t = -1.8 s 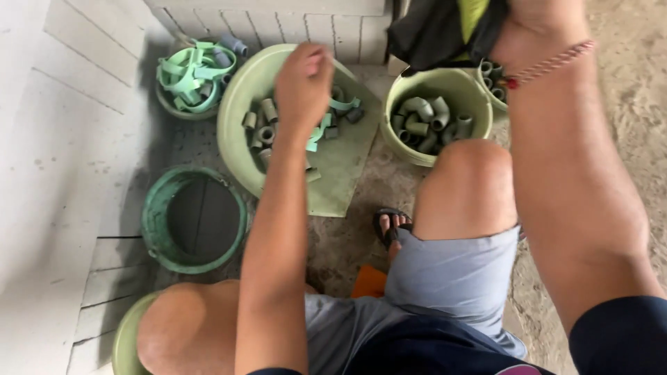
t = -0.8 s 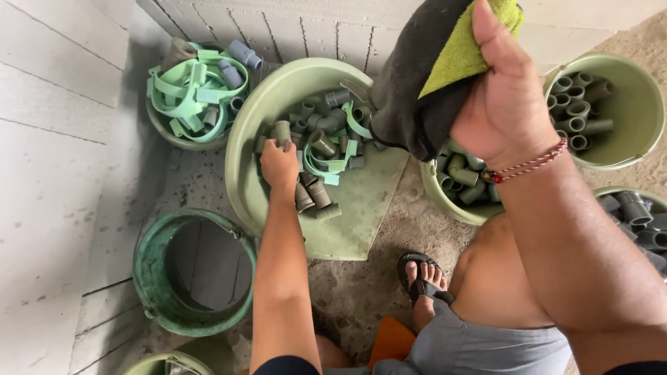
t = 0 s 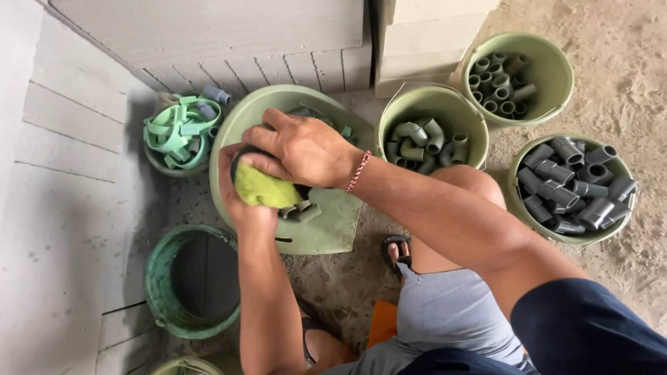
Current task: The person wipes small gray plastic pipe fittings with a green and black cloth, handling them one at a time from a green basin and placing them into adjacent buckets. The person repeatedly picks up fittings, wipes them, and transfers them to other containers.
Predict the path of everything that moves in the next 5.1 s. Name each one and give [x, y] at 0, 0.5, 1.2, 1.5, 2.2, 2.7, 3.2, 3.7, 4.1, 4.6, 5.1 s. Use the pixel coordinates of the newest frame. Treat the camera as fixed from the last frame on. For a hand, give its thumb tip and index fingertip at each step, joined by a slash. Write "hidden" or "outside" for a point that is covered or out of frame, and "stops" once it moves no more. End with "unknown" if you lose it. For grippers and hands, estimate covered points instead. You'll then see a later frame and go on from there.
green and black cloth: [266, 182] [267, 186] [294, 159] [256, 178] [276, 138] [310, 144] [322, 142] [268, 134] [272, 116] [294, 159] [325, 148]
olive-gray pipe fitting: hidden hidden hidden hidden [252, 147] [256, 139] [272, 140] [227, 119] [239, 123] [255, 127] [270, 132]
left hand: [239, 165]/[248, 153] [245, 153]/[257, 151] [265, 149]/[263, 140] [240, 153]/[251, 148] [235, 152]/[235, 137] [258, 155]/[246, 148] [264, 155]/[256, 144] [250, 143]/[218, 134] [250, 138]/[224, 139] [246, 150]/[247, 145] [230, 126]/[260, 135]
right hand: [248, 161]/[243, 136] [259, 154]/[249, 136] [277, 111]/[271, 117] [253, 150]/[243, 125] [257, 131]/[251, 111] [263, 91]/[279, 112] [288, 131]/[287, 121] [251, 124]/[241, 102] [274, 95]/[258, 68] [261, 119]/[267, 117] [287, 158]/[269, 98]

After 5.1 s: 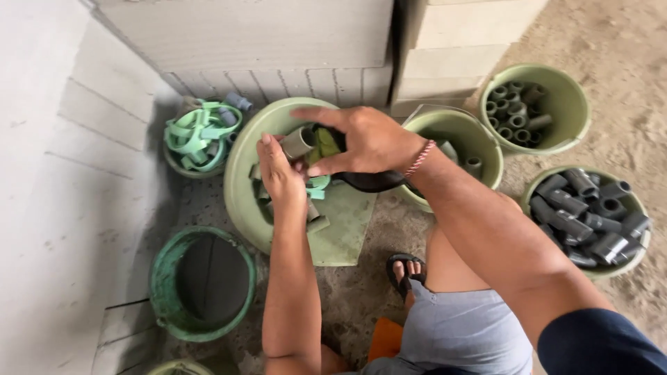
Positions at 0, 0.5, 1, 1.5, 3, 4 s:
green and black cloth: [349, 161] [512, 131] [529, 111] [382, 87] [341, 110] [345, 117]
left hand: [261, 133]/[287, 144] [388, 129]/[380, 121] [372, 142]/[370, 141] [283, 179]/[281, 179] [301, 202]/[298, 196] [301, 206]/[281, 197]
right hand: [313, 168]/[300, 110] [475, 98]/[494, 95] [530, 61]/[564, 50] [400, 47]/[396, 51] [333, 96]/[344, 95] [333, 103]/[337, 84]

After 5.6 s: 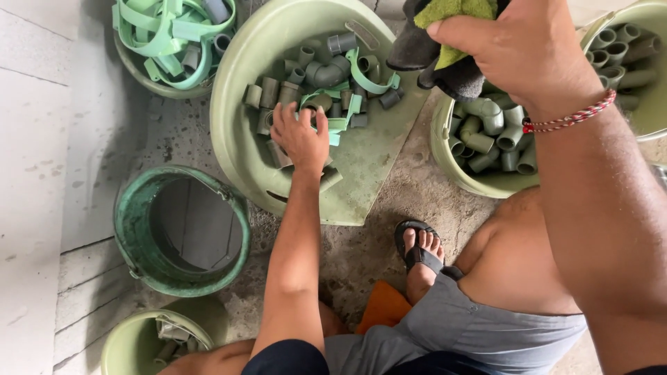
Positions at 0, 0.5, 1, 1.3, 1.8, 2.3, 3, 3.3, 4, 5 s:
green and black cloth: [443, 47] [472, 27] [463, 26] [453, 24] [533, 164] [535, 323] [465, 257] [453, 224] [461, 204] [442, 212]
blue-gray pipe fitting: [342, 43] [344, 35] [345, 25] [398, 19] outside hidden hidden hidden hidden hidden
left hand: [320, 109]/[313, 119] [347, 49]/[327, 33] [328, 39]/[312, 32] [350, 37]/[340, 18] [426, 73]/[439, 70] [423, 126]/[433, 143] [383, 104]/[381, 131] [389, 94]/[388, 125] [397, 129]/[413, 132] [378, 129]/[389, 153]
right hand: [437, 25]/outside [454, 31]/outside [456, 10]/[447, 8] [456, 4]/outside [621, 88]/[582, 19] [570, 337]/[567, 248] [463, 242]/[471, 160] [433, 232]/[442, 177] [455, 163]/[449, 141] [439, 154]/[425, 133]

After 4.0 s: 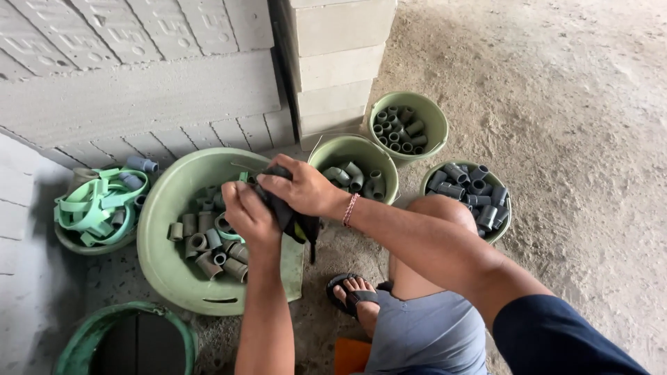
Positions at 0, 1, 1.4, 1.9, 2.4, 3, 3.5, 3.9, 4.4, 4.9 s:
green and black cloth: [287, 208] [279, 217] [272, 213] [273, 209] [272, 214] [283, 220] [264, 209] [264, 207] [240, 216] [262, 218]
left hand: [237, 187]/[252, 187] [225, 190]/[242, 203] [245, 193]/[248, 189] [238, 193]/[247, 196] [227, 194]/[231, 198] [229, 194]/[242, 200] [223, 193]/[238, 197] [229, 196]/[233, 181] [213, 198]/[207, 196] [217, 190]/[237, 197]
right hand: [261, 185]/[262, 180] [247, 183]/[249, 181] [254, 206]/[250, 188] [253, 200]/[251, 185] [245, 193]/[246, 184] [247, 186]/[248, 186] [242, 202]/[238, 183] [243, 209]/[242, 189] [236, 221]/[224, 198] [242, 198]/[239, 184]

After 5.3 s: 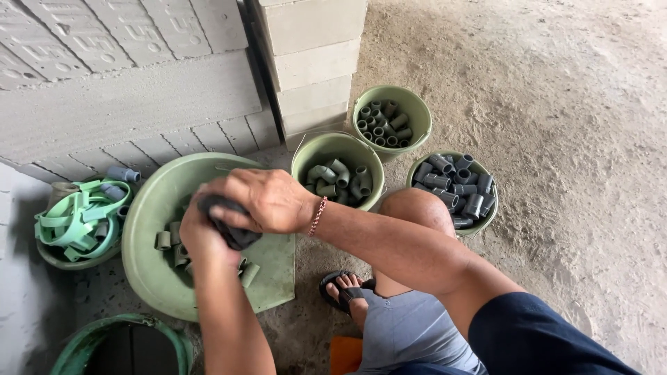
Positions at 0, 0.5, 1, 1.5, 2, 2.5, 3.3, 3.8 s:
green and black cloth: [229, 221] [223, 224] [226, 208] [197, 192] [237, 213] [237, 185] [254, 201] [252, 200]
blue-gray pipe fitting: hidden hidden hidden hidden hidden [219, 195] [217, 202] [203, 199]
left hand: [199, 191]/[220, 208] [186, 199]/[205, 219] [173, 194]/[203, 189] [161, 191]/[175, 170] [196, 195]/[217, 199] [222, 192]/[214, 187] [222, 194]/[214, 189] [209, 204]/[198, 189]
right hand: [218, 210]/[210, 185] [208, 223]/[201, 204] [212, 198]/[210, 185] [202, 218]/[174, 173] [216, 184]/[210, 173] [215, 167]/[215, 150] [223, 164]/[218, 149] [224, 158]/[220, 154]

